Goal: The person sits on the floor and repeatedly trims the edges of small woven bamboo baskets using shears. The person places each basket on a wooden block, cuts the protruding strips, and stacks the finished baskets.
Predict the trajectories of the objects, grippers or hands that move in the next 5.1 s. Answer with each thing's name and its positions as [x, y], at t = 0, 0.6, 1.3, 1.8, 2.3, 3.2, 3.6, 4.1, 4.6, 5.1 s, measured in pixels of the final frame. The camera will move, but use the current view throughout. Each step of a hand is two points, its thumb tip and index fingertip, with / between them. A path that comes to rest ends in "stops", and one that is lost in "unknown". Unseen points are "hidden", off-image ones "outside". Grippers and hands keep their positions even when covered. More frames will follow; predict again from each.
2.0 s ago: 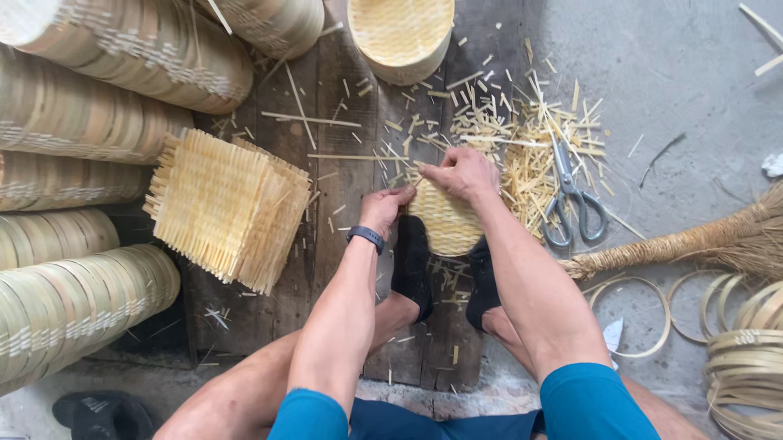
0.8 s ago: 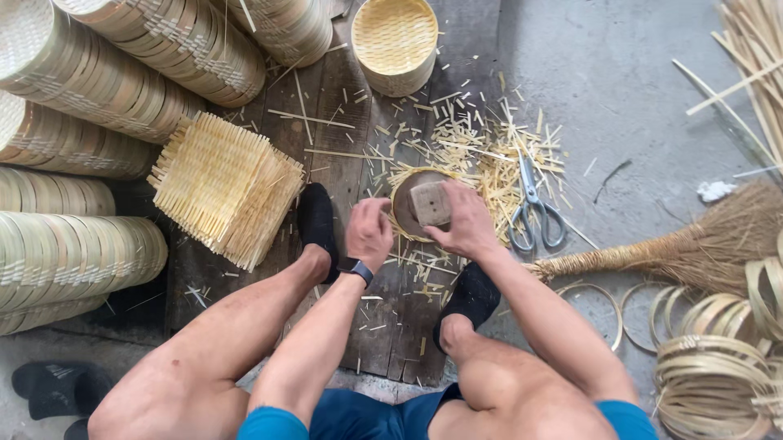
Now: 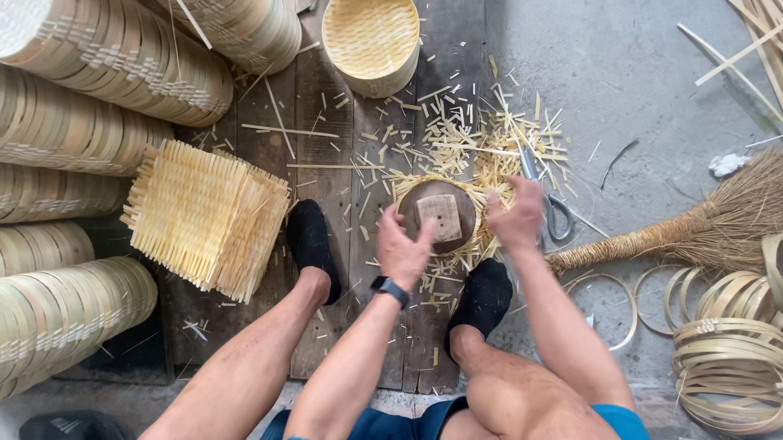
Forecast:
metal shears: [538, 189] [573, 268] [504, 218] [498, 204] [492, 199] [492, 197] [492, 195] [495, 198] stops
round wooden block with square handle: [437, 216] [455, 202] [454, 201] [457, 204] [447, 201] [439, 202] [443, 202] [443, 203] [444, 201] [444, 208]
small round woven basket: [437, 216] [447, 204] [445, 203] [448, 206] [441, 203] [434, 205] stops
left hand: [433, 223]/[392, 208] [451, 230]/[440, 187] [453, 231]/[443, 188] [450, 234]/[452, 190] [455, 232]/[450, 189] [451, 226]/[423, 177] [445, 238]/[441, 183] [436, 235]/[442, 185] [456, 230]/[409, 184] [441, 242]/[429, 185]
right hand: [491, 192]/[508, 178] [560, 277]/[565, 267] [503, 239]/[530, 219] [509, 224]/[532, 208] [512, 212]/[524, 204] [515, 203]/[528, 202] [511, 208]/[523, 197] [522, 206]/[532, 204] stops

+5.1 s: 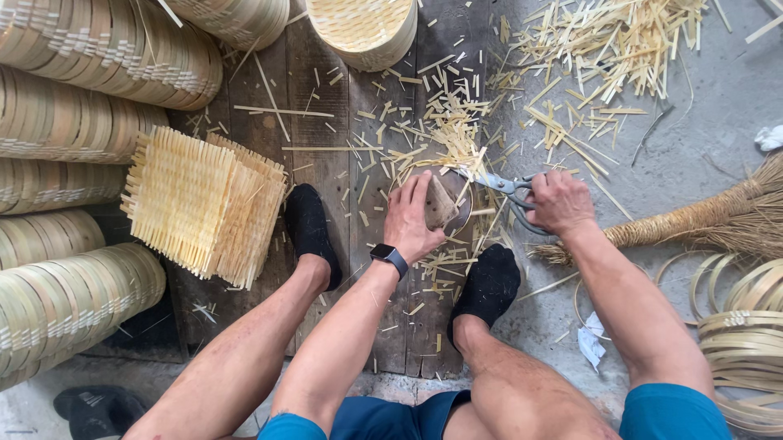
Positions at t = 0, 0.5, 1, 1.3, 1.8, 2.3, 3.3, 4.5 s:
metal shears: [507, 187] [498, 185] [529, 158] [544, 159] stops
round wooden block with square handle: [434, 202] [428, 199] [429, 200] [443, 211] [443, 211] [443, 211] [437, 209] [546, 201]
small round woven basket: [433, 200] [428, 198] [430, 200] [434, 203] [447, 211] [442, 217] [439, 208] [405, 197]
left hand: [438, 233]/[425, 172] [448, 221]/[431, 167] [444, 228]/[437, 177] [420, 169]/[415, 161] [444, 176]/[443, 169] [408, 222]/[404, 224] [419, 235]/[425, 242] [415, 197]/[400, 183]
right hand: [532, 196]/[542, 189] [513, 203]/[536, 187] [528, 188]/[556, 182] [499, 199]/[510, 188] [479, 201]/[484, 202] [495, 215]/[501, 208] [468, 229]/[469, 230] [519, 210]/[573, 182]

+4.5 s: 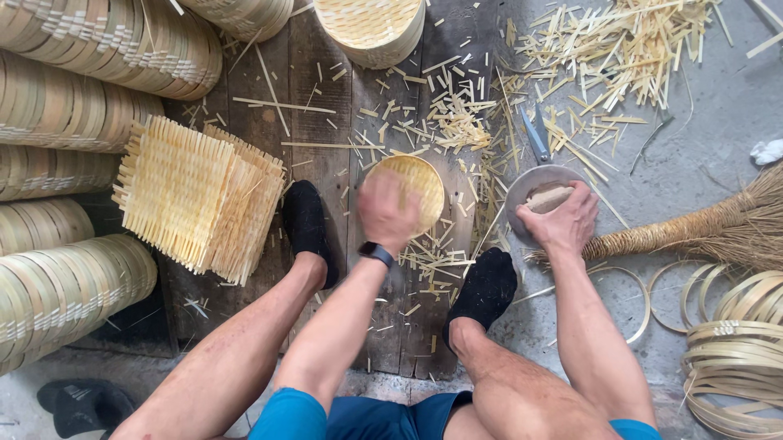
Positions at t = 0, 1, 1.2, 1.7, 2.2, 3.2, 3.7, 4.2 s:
round wooden block with square handle: [547, 202] [539, 201] [538, 200] [526, 186] [430, 203] [429, 202] hidden hidden
small round woven basket: [405, 196] outside outside [363, 1] stops
woven bamboo mat: [175, 193] [175, 193] [175, 193] [175, 193] [175, 193] [118, 173] [428, 203] [425, 202]
left hand: [415, 196]/[400, 182] [373, 42]/[385, 30] [373, 47]/[383, 40] [406, 81]/[396, 48] [356, 187]/[342, 164] [105, 168]/[109, 164] [427, 262]/[427, 234] [383, 205]/[376, 194]
right hand: [518, 210]/[572, 184] [518, 214]/[569, 183] [518, 214]/[568, 182] [525, 202]/[554, 174] [462, 214]/[455, 226] [475, 224]/[467, 233] [471, 208]/[477, 201] [466, 207]/[472, 199]

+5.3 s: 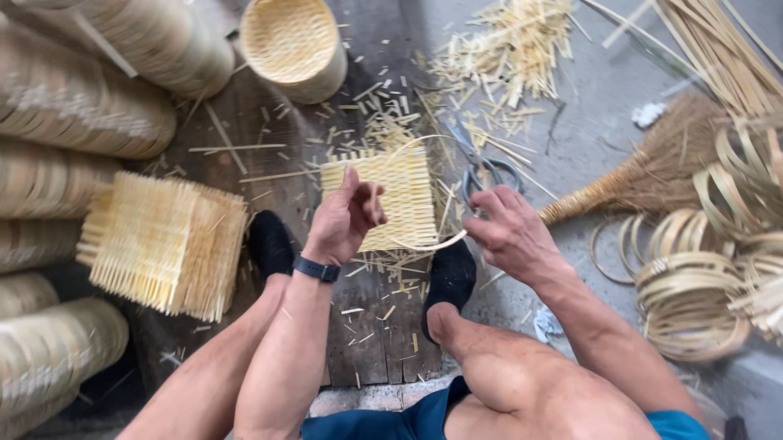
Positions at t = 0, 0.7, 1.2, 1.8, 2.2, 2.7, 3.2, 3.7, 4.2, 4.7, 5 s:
thin bamboo hoop: [422, 196] [407, 258] [400, 241] [391, 224] [405, 233] [394, 224] [374, 206] stops
left hand: [354, 172]/[380, 188] [381, 204]/[383, 229] [336, 196]/[341, 226] [331, 187]/[337, 218] [347, 198]/[349, 229] [336, 201]/[340, 229] [317, 183]/[320, 191] [335, 204]/[330, 202] stops
right hand: [482, 239]/[468, 226] [394, 214]/[405, 204] [425, 185]/[416, 211] [446, 188]/[442, 219] [454, 178]/[448, 208] [444, 178]/[429, 203] [425, 187]/[426, 190] [412, 193]/[418, 186] stops

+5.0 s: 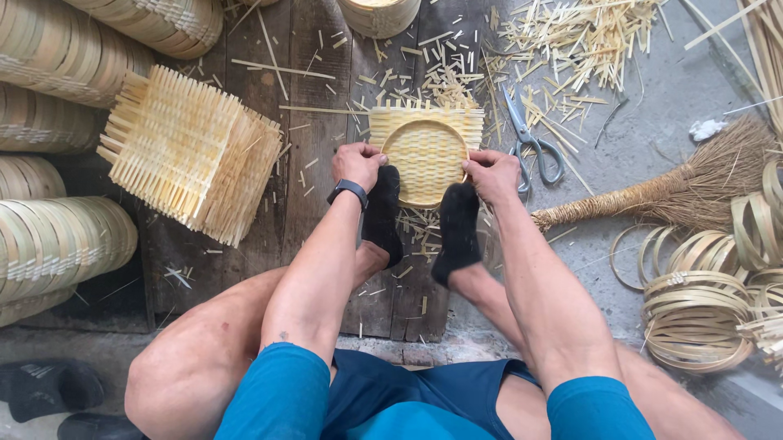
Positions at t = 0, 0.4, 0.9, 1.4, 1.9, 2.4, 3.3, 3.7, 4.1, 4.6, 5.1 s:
metal shears: [526, 139] [526, 139] [526, 139] [526, 139] [526, 139] [526, 139] [526, 139] [527, 147] [538, 176] [502, 151] [500, 158]
round wooden block with square handle: hidden hidden hidden hidden hidden hidden [442, 143] [441, 150] [460, 151] [451, 153] [447, 155]
woven bamboo mat: [425, 156] [425, 156] [437, 155] [431, 152] [431, 159] [420, 166] [445, 149] [443, 147] [463, 148] [452, 149] [448, 152]
thin bamboo hoop: [425, 163] [425, 168] [436, 159] [431, 151] [431, 155] [419, 166] [444, 150] [442, 149] [461, 150] [451, 150] [447, 154]
left hand: [383, 159]/[377, 155] [385, 156]/[381, 146] [430, 114]/[428, 112] [428, 107]/[426, 108] [427, 110]/[406, 96] [388, 137]/[385, 144] [424, 185]/[431, 181] [450, 176]/[440, 126] [449, 181]/[467, 133] [463, 181]/[436, 130] [450, 183]/[441, 125]
right hand: [465, 164]/[469, 156] [466, 155]/[474, 159] [420, 200]/[419, 212] [438, 103]/[441, 102] [430, 96]/[425, 104] [397, 116]/[417, 121] [537, 195]/[543, 188] [519, 187]/[542, 169] [519, 195]/[535, 190] [509, 172]/[527, 161] [516, 168]/[526, 164]

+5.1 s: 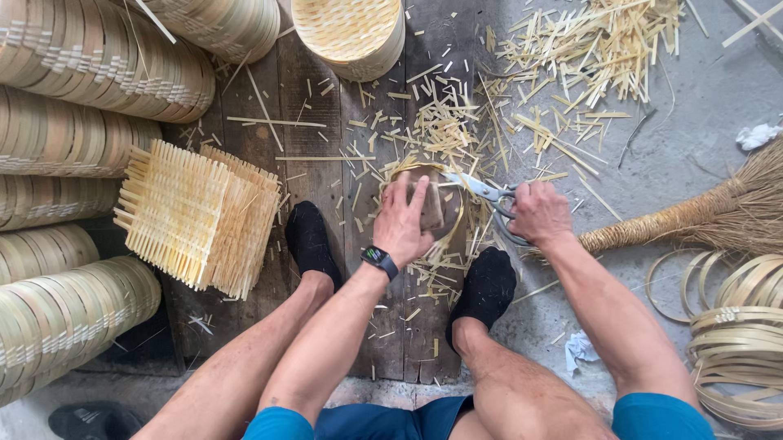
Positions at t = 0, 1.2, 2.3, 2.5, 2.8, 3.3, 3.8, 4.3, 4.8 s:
metal shears: [492, 194] [487, 186] [494, 192] [494, 188] [498, 189] [498, 188] [491, 186] [502, 189] [531, 178]
left hand: [432, 230]/[417, 173] [420, 226]/[438, 180] [437, 226]/[409, 173] [436, 229]/[420, 169] [442, 223]/[400, 167] [437, 221]/[417, 171] [420, 227]/[437, 180] [414, 225]/[446, 190] [416, 213]/[432, 169]
right hand: [515, 201]/[526, 196] [502, 208]/[524, 192] [512, 200]/[528, 196] [504, 205]/[528, 193] [518, 200]/[534, 192] [515, 202]/[532, 194] [503, 206]/[529, 188] [514, 205]/[533, 197] [540, 198]/[559, 192]

